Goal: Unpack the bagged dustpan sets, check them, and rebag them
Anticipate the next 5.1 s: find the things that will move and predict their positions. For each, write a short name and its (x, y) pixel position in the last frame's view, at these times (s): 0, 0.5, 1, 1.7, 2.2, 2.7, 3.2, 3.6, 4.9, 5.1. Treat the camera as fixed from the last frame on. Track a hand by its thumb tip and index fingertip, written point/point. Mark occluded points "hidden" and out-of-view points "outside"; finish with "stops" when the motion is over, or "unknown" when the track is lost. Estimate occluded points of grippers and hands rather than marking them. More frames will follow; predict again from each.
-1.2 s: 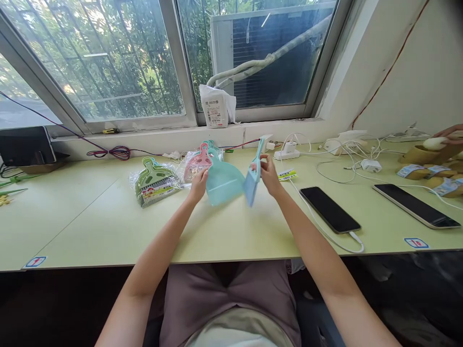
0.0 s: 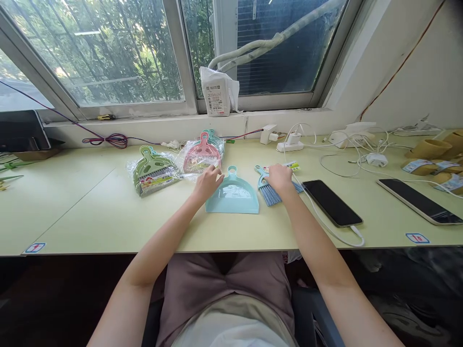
teal dustpan: (232, 195) (234, 194) (232, 191) (251, 198) (250, 194) (241, 194) (242, 185) (235, 177) (230, 173) (231, 173)
teal hand brush: (268, 187) (266, 181) (256, 174) (238, 194) (241, 190) (240, 189) (241, 181) (235, 174) (228, 169) (229, 170)
yellow-green printed label card: (292, 167) (292, 167) (292, 167) (292, 167) (292, 167) (292, 167) (275, 169) (280, 169) (232, 183) (232, 182)
left hand: (223, 176)/(221, 176) (220, 179)/(218, 184) (218, 179)/(218, 184) (234, 180)/(232, 178) (234, 177)/(235, 175) (233, 177)/(234, 176) (235, 179)/(233, 176) (229, 174)/(227, 171) (230, 181)/(223, 168) (229, 181)/(222, 168)
right hand: (267, 176)/(271, 173) (265, 171)/(271, 172) (255, 162)/(259, 163) (237, 182)/(243, 181) (239, 173)/(240, 168) (237, 174)/(239, 171) (282, 159)/(282, 157) (299, 164)/(298, 164) (249, 173)/(248, 173) (250, 172)/(249, 170)

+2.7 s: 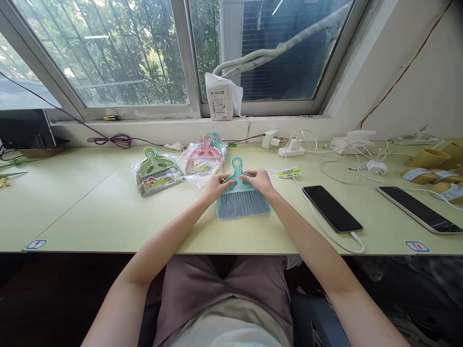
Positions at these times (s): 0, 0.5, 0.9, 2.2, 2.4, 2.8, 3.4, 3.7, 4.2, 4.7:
teal dustpan: (242, 197) (243, 188) (237, 180) (232, 176) (232, 176) (232, 167) (236, 165) (241, 164) (246, 164) (244, 168)
teal hand brush: (241, 192) (242, 184) (236, 177) (230, 172) (231, 173) (229, 164) (234, 163) (238, 161) (243, 161) (241, 165)
yellow-green printed label card: (285, 173) (276, 173) (282, 174) (237, 185) (237, 184) (236, 175) (240, 173) (246, 170) (250, 168) (250, 172)
clear plastic bag: (198, 171) (198, 171) (198, 171) (198, 171) (198, 171) (198, 171) (198, 171) (199, 166) (200, 157) (201, 161)
left hand: (235, 180)/(236, 179) (237, 182)/(235, 179) (231, 177)/(228, 173) (231, 184)/(225, 171) (231, 184)/(224, 171) (228, 177)/(219, 167) (217, 167)/(217, 167) (222, 174)/(221, 167) (203, 170)/(211, 172) (211, 174)/(210, 165)
right hand: (239, 177)/(241, 174) (284, 164)/(283, 162) (300, 169)/(299, 169) (251, 176)/(250, 176) (252, 175)/(250, 173) (259, 166)/(261, 167) (242, 174)/(245, 174) (247, 171)/(250, 170) (254, 171)/(255, 169) (253, 172)/(253, 170)

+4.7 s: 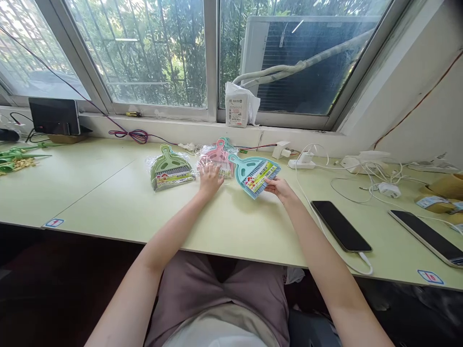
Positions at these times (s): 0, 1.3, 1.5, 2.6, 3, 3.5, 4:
teal dustpan: (255, 174) (247, 178) (253, 175) (252, 164) stops
teal hand brush: (252, 172) (244, 176) (251, 173) (250, 160) stops
clear plastic bag: (214, 163) (218, 155) (215, 150) (215, 151) (237, 148) (240, 148) (242, 150)
left hand: (222, 177)/(222, 168) (213, 174)/(218, 164) (214, 173)/(220, 162) (213, 163)/(203, 149) (241, 173)/(243, 172) (249, 181)/(243, 175) (247, 181)/(240, 176)
right hand: (263, 180)/(263, 177) (257, 182)/(257, 180) (260, 180)/(261, 178) (259, 174)/(260, 173) (257, 173)/(260, 172) (258, 173)/(262, 172) (268, 170)/(271, 168)

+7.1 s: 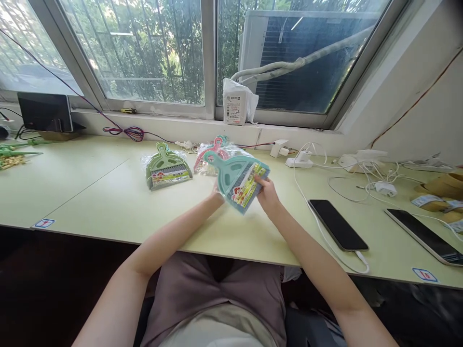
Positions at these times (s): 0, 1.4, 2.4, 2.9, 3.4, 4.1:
teal dustpan: (240, 180) (251, 174) (250, 170) (248, 172) (231, 168) (232, 174)
teal hand brush: (237, 176) (248, 170) (248, 167) (246, 168) (229, 163) (231, 171)
yellow-green printed label card: (247, 186) (256, 181) (254, 179) (251, 180) (234, 176) (233, 180)
clear plastic bag: hidden (250, 172) (250, 170) (247, 174) (231, 171) (231, 175)
right hand: (252, 175)/(253, 175) (264, 175)/(266, 172) (263, 174)/(264, 169) (261, 177)/(263, 170) (265, 186)/(260, 168) (252, 181)/(254, 179)

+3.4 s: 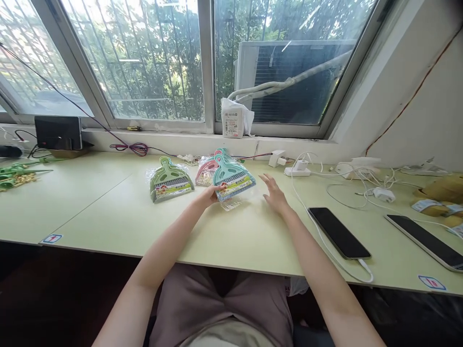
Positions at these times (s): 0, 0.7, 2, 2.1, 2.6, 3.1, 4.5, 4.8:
teal dustpan: (231, 178) (233, 185) (233, 185) (233, 185) (237, 186) (239, 181) (240, 178) (244, 180)
teal hand brush: (230, 174) (232, 181) (232, 181) (233, 181) (235, 182) (237, 177) (240, 174) (244, 177)
yellow-green printed label card: (235, 186) (234, 191) (235, 191) (235, 191) (238, 193) (241, 190) (240, 186) (244, 189)
clear plastic bag: (232, 181) (233, 186) (233, 186) (233, 186) (237, 187) (239, 182) (240, 179) (244, 181)
left hand: (227, 187)/(228, 184) (224, 190)/(226, 188) (226, 190)/(228, 189) (226, 189)/(228, 189) (231, 196)/(230, 190) (232, 196)/(231, 187) unknown
right hand: (265, 196)/(260, 178) (252, 190)/(254, 189) (252, 190)/(250, 191) (253, 189)/(250, 191) (254, 188)/(253, 190) (255, 184)/(258, 179) (248, 190)/(255, 183) (250, 189)/(257, 186)

